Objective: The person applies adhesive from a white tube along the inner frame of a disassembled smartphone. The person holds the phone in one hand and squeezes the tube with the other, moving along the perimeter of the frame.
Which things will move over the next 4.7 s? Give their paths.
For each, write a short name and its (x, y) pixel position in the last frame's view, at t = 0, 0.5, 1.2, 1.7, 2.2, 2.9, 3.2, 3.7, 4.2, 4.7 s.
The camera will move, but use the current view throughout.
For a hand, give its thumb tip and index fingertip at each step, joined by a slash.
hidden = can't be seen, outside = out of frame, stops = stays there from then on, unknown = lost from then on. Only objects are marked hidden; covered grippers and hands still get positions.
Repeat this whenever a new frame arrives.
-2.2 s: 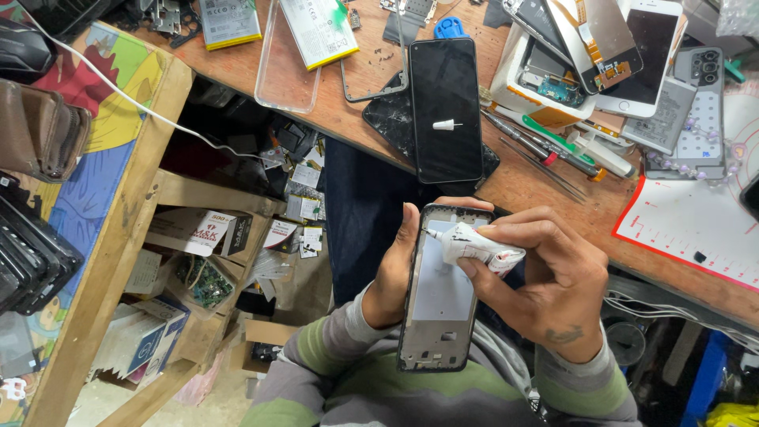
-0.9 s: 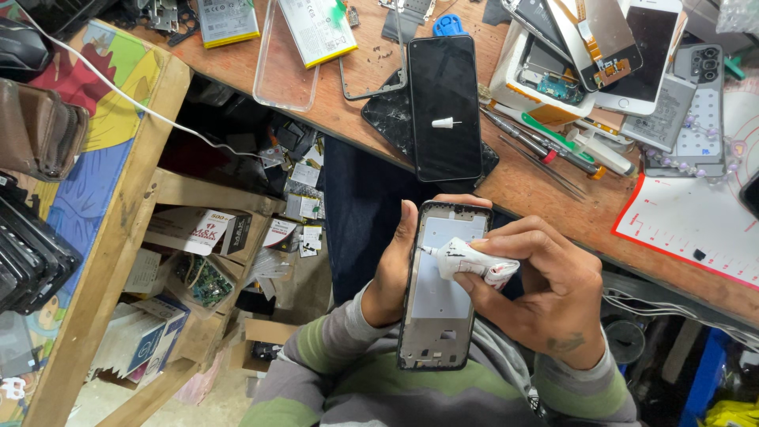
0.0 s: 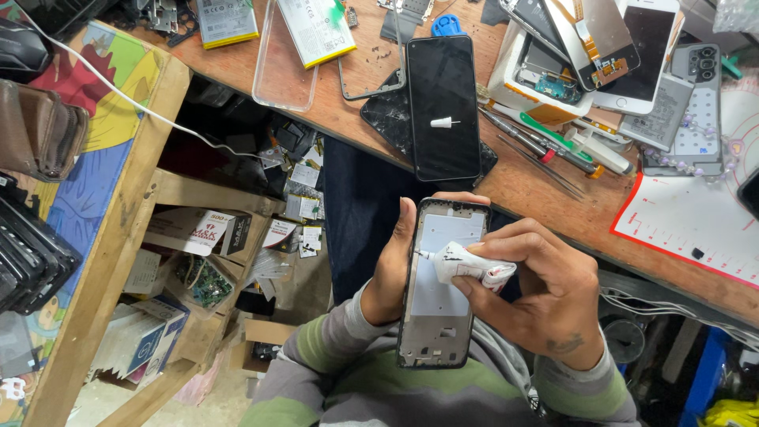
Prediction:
disassembled smartphone frame: (444, 283) (444, 284) (441, 280) (442, 281) (442, 280) (442, 277) (441, 274) (441, 273) stops
white adhesive tube: (470, 266) (473, 259) (466, 272) (470, 265) (466, 275) (467, 276) (465, 281) (465, 277) (463, 281) (463, 287)
left hand: (401, 197)/(478, 201) (403, 200)/(479, 203) (398, 194)/(475, 198) (400, 193)/(478, 197) (399, 193)/(478, 197) (397, 190)/(478, 193) (397, 187)/(477, 191) (394, 184)/(475, 188) stops
right hand: (458, 278)/(477, 247) (459, 273)/(477, 242) (455, 284)/(471, 253) (457, 279)/(475, 249) (455, 288)/(470, 256) (453, 288)/(472, 257) (452, 295)/(470, 263) (452, 288)/(468, 258) (450, 295)/(466, 265) (450, 301)/(468, 272)

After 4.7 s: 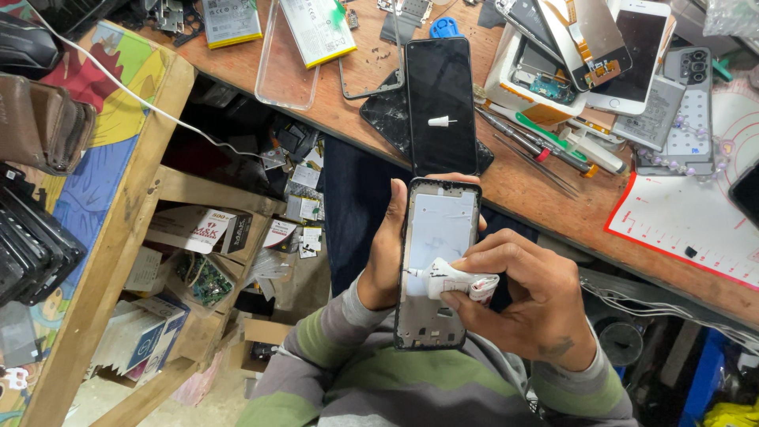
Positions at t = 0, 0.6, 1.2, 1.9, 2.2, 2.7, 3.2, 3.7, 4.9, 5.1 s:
disassembled smartphone frame: (438, 263) (437, 261) (437, 259) (437, 258) (436, 252) (438, 247) (438, 246) (439, 245) (438, 238) (437, 236)
left hand: (390, 176)/(469, 181) (387, 175)/(467, 178) (388, 173)/(469, 175) (387, 170)/(468, 173) (387, 167)/(466, 166) (387, 161)/(468, 160) (389, 160)/(472, 159) (388, 158)/(471, 157) (386, 153)/(471, 152) (385, 151)/(468, 149)
right hand: (447, 295)/(465, 266) (445, 291)/(462, 261) (443, 298)/(463, 267) (444, 297)/(464, 268) (444, 303)/(461, 274) (445, 298)/(463, 267) (445, 309)/(462, 277) (447, 294)/(462, 264) (446, 301)/(461, 269) (445, 310)/(460, 280)

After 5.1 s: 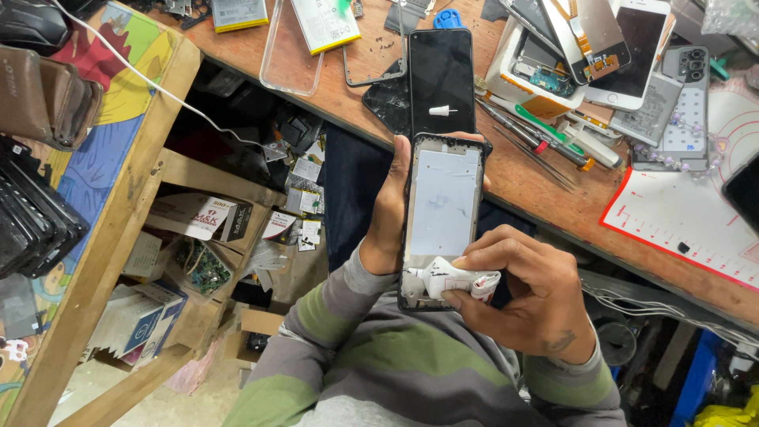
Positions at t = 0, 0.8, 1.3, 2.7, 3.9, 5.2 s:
disassembled smartphone frame: (441, 223) (442, 222) (443, 217) (440, 199) (462, 165) (456, 164)
white adhesive tube: (459, 280) (460, 279) (460, 282) (558, 255) (536, 225) (451, 231)
left hand: (393, 136)/(475, 137) (394, 135)/(478, 138) (395, 131)/(477, 134) (381, 119)/(459, 113) (421, 186)/(478, 144) (414, 142)/(471, 148)
right hand: (447, 295)/(463, 263) (449, 293)/(464, 261) (448, 298)/(464, 265) (575, 270)/(557, 231) (558, 232)/(528, 173) (438, 252)/(457, 216)

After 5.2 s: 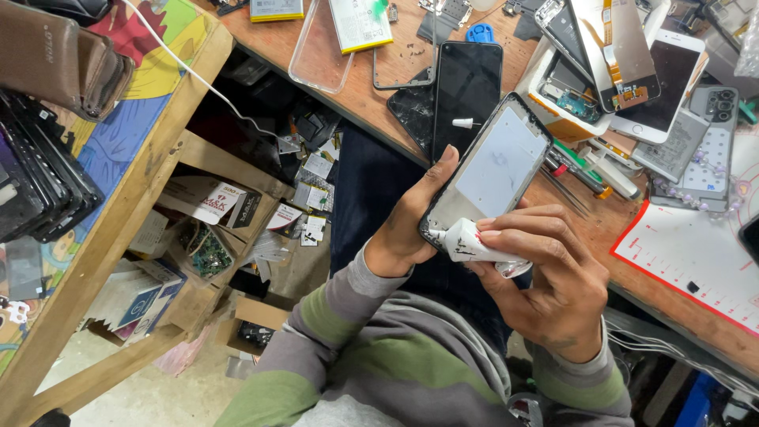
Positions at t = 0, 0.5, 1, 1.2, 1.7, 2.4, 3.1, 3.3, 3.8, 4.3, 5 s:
disassembled smartphone frame: (486, 178) (488, 179) (488, 180) (488, 180) (487, 181) (486, 183) (486, 182) (485, 183) (497, 199) (511, 207) (492, 204)
white adhesive tube: (480, 244) (480, 246) (480, 247) (481, 244) (481, 247) (482, 242) (484, 241) (480, 245) (654, 194) (641, 212) (628, 230)
left hand: (447, 151)/(503, 163) (448, 149)/(515, 169) (449, 149)/(513, 174) (448, 150)/(512, 169) (449, 149)/(514, 168) (447, 153)/(512, 170) (449, 151)/(514, 173) (449, 154)/(511, 176) (450, 168)/(521, 185) (394, 166)/(480, 181) (461, 266)/(449, 157)
right hand: (464, 263)/(490, 231) (461, 263)/(489, 233) (462, 264)/(489, 234) (463, 259)/(491, 231) (459, 259)/(489, 234) (467, 252)/(493, 231) (471, 252)/(495, 230) (468, 258)/(491, 235) (670, 212)/(667, 155) (656, 226)/(652, 200) (644, 248)/(632, 205)

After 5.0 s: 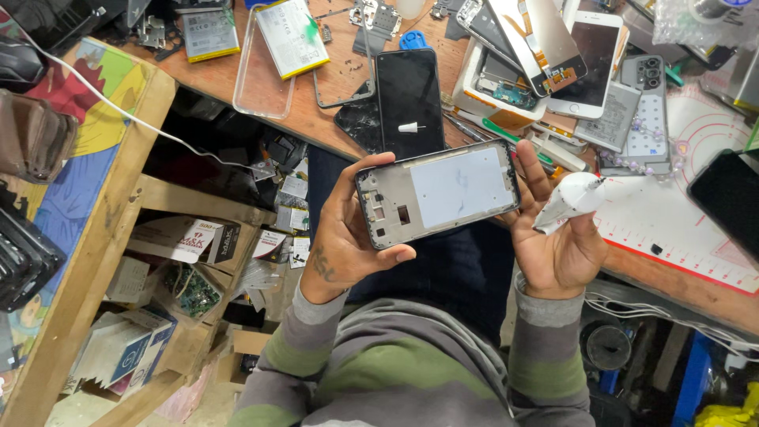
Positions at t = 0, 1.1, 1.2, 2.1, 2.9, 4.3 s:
disassembled smartphone frame: (439, 195) (460, 211) (461, 210) (466, 218) (464, 223) (462, 224)
white adhesive tube: (569, 199) (461, 200) (456, 196) (451, 203) (454, 208) (451, 216)
left hand: (415, 258)/(389, 156) (414, 267)/(423, 163) (418, 267)/(424, 162) (427, 276)/(431, 168) (419, 281)/(434, 173) (417, 282)/(436, 175)
right hand: (585, 213)/(568, 175) (454, 221)/(476, 186) (447, 214)/(466, 181) (441, 216)/(461, 186) (445, 224)/(462, 189) (445, 232)/(458, 196)

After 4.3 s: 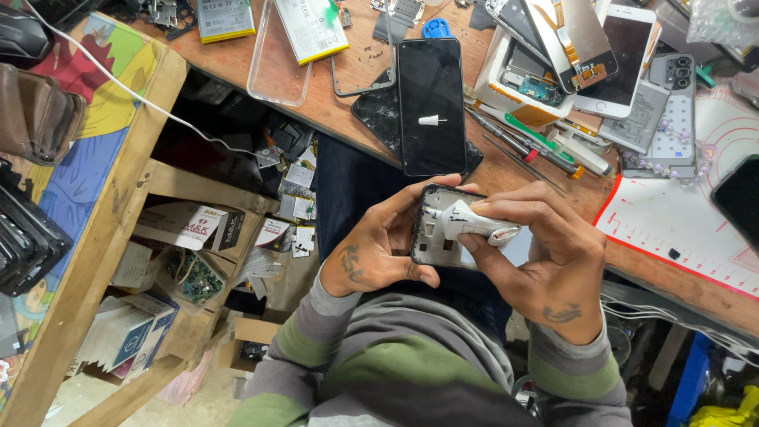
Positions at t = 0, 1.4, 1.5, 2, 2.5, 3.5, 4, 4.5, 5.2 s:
white adhesive tube: (473, 223) (472, 235) (474, 232) (474, 230) (472, 237) (468, 246) (468, 246) (467, 252) (463, 257)
right hand: (465, 239)/(482, 203) (465, 250)/(480, 217) (467, 248)/(481, 215) (464, 246)/(481, 212) (466, 253)/(478, 219) (461, 262)/(473, 227) (460, 262)/(472, 227) (459, 268)/(472, 234) (454, 277)/(468, 246)

